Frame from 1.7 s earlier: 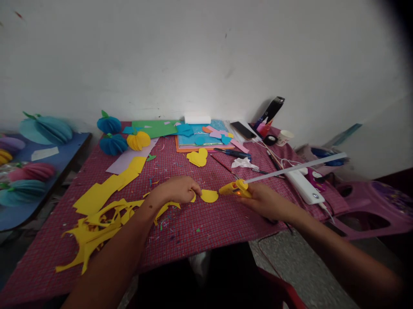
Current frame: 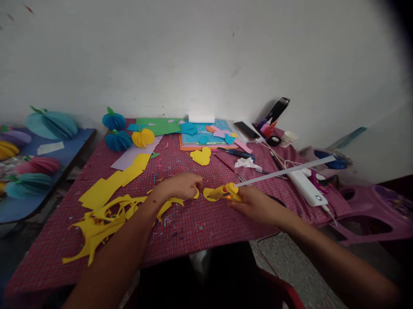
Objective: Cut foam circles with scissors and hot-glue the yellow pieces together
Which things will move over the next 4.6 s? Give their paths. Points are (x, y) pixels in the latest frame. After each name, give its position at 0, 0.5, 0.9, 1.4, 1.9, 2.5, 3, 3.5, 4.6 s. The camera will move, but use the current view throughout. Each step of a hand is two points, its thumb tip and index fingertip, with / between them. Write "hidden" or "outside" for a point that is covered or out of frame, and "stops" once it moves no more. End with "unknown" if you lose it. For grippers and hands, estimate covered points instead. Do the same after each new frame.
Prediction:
yellow hot glue gun: (226, 191) (224, 186) (225, 185) (234, 183) (274, 179) (267, 184) stops
yellow foam circle piece: (196, 195) (196, 195) (196, 195) (196, 195) (196, 195) (215, 183) (220, 186) (216, 192) hidden
left hand: (192, 191)/(201, 192) (192, 191)/(198, 192) (192, 192)/(203, 194) (192, 192)/(203, 195) (191, 192)/(203, 194) (211, 184)/(214, 177) (215, 187)/(211, 188) (205, 188)/(207, 181) (213, 203)/(217, 189)
right hand: (229, 202)/(227, 202) (225, 197)/(219, 193) (225, 195)/(220, 192) (236, 194)/(230, 189) (274, 187)/(275, 192) (251, 192)/(247, 194) (225, 183)/(225, 189) (221, 185)/(220, 192) (223, 194)/(221, 193)

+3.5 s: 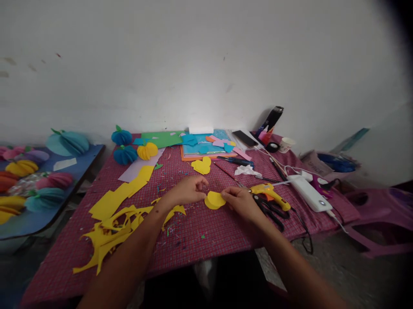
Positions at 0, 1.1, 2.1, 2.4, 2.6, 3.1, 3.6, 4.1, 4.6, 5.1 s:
left hand: (206, 196)/(208, 189) (214, 210)/(218, 197) (215, 211)/(214, 201) (214, 211)/(214, 201) (215, 210)/(214, 201) (213, 212)/(214, 200) (214, 211)/(213, 202) (215, 210)/(215, 201) stops
right hand: (221, 193)/(221, 199) (223, 202)/(221, 201) (227, 205)/(223, 190) (227, 213)/(222, 203) (223, 211)/(223, 210) (225, 198)/(226, 204) (224, 197)/(223, 201) (224, 209)/(219, 200) (225, 208)/(221, 203) (233, 211)/(225, 199)

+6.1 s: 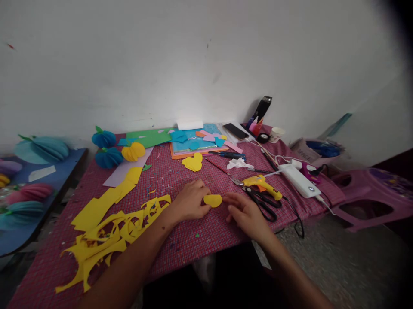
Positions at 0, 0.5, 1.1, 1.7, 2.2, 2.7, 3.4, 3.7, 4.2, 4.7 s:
yellow foam circle piece: (213, 200) (213, 201) (213, 201) (215, 197) (214, 191) (215, 193) (212, 193) stops
left hand: (209, 206)/(209, 200) (209, 206)/(210, 201) (208, 206)/(209, 199) (210, 198)/(213, 200) (211, 193)/(212, 195) (212, 190)/(214, 194) (210, 188)/(211, 184) (209, 188)/(209, 186) (207, 186)/(205, 186) (208, 188)/(208, 183)
right hand: (228, 208)/(224, 196) (228, 207)/(225, 197) (226, 201)/(223, 193) (223, 199)/(220, 202) (221, 193)/(215, 196) (220, 193)/(215, 196) (217, 186)/(214, 191) (217, 187)/(213, 188) (215, 199)/(213, 185) (220, 193)/(215, 184)

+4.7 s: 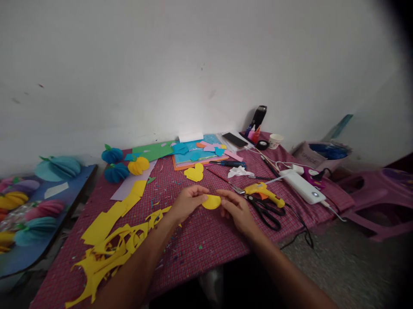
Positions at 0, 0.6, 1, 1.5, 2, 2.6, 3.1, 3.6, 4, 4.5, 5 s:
yellow foam circle piece: (212, 202) (213, 200) (216, 204) (214, 205) (208, 207) (206, 205) (207, 206) (207, 207) (207, 206) (205, 207) (209, 206)
left hand: (209, 197)/(209, 193) (212, 203)/(210, 204) (212, 203)/(214, 205) (212, 205)/(214, 201) (207, 200)/(213, 199) (206, 211)/(213, 202) (202, 212)/(203, 215) (201, 210)/(202, 216) (202, 210)/(202, 215) (200, 208)/(202, 213) (204, 208)/(203, 210)
right hand: (220, 202)/(216, 194) (217, 203)/(216, 204) (214, 206)/(212, 203) (217, 204)/(217, 206) (214, 203)/(218, 214) (213, 210)/(208, 204) (215, 209)/(210, 210) (216, 209)/(212, 211) (216, 207)/(211, 208) (215, 207)/(212, 207) (230, 219)/(221, 210)

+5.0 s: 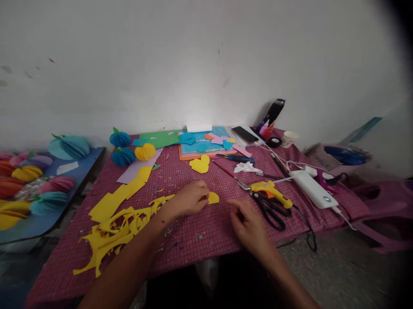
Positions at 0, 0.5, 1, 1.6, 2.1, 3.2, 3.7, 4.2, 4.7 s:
left hand: (207, 200)/(206, 202) (230, 209)/(230, 211) (227, 210)/(224, 209) (226, 211)/(222, 211) (223, 207)/(219, 206) (187, 174)/(189, 170) (230, 218)/(232, 216) (230, 219)/(226, 219) (230, 212)/(225, 213)
right hand: (233, 213)/(225, 204) (235, 221)/(234, 206) (236, 226)/(235, 201) (233, 227)/(233, 200) (226, 230)/(233, 201) (231, 218)/(230, 213) (235, 221)/(236, 207) (233, 231)/(233, 211) (235, 229)/(237, 208)

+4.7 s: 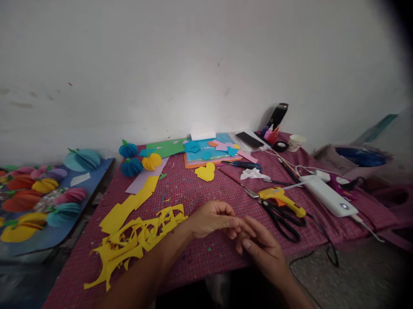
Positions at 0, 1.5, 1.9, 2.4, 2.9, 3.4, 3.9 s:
yellow hot glue gun: (278, 195) (278, 195) (278, 195) (278, 195) (278, 195) (277, 195) (285, 178)
left hand: (239, 223)/(234, 223) (228, 212)/(229, 216) (219, 196)/(219, 208) (207, 236)/(212, 223) (215, 265)/(218, 274) (209, 215)/(213, 201) (218, 216)/(214, 206)
right hand: (245, 241)/(246, 218) (258, 233)/(238, 204) (269, 230)/(247, 205) (247, 285)/(232, 230) outside/(227, 264) (284, 204)/(282, 204) (283, 192)/(285, 195)

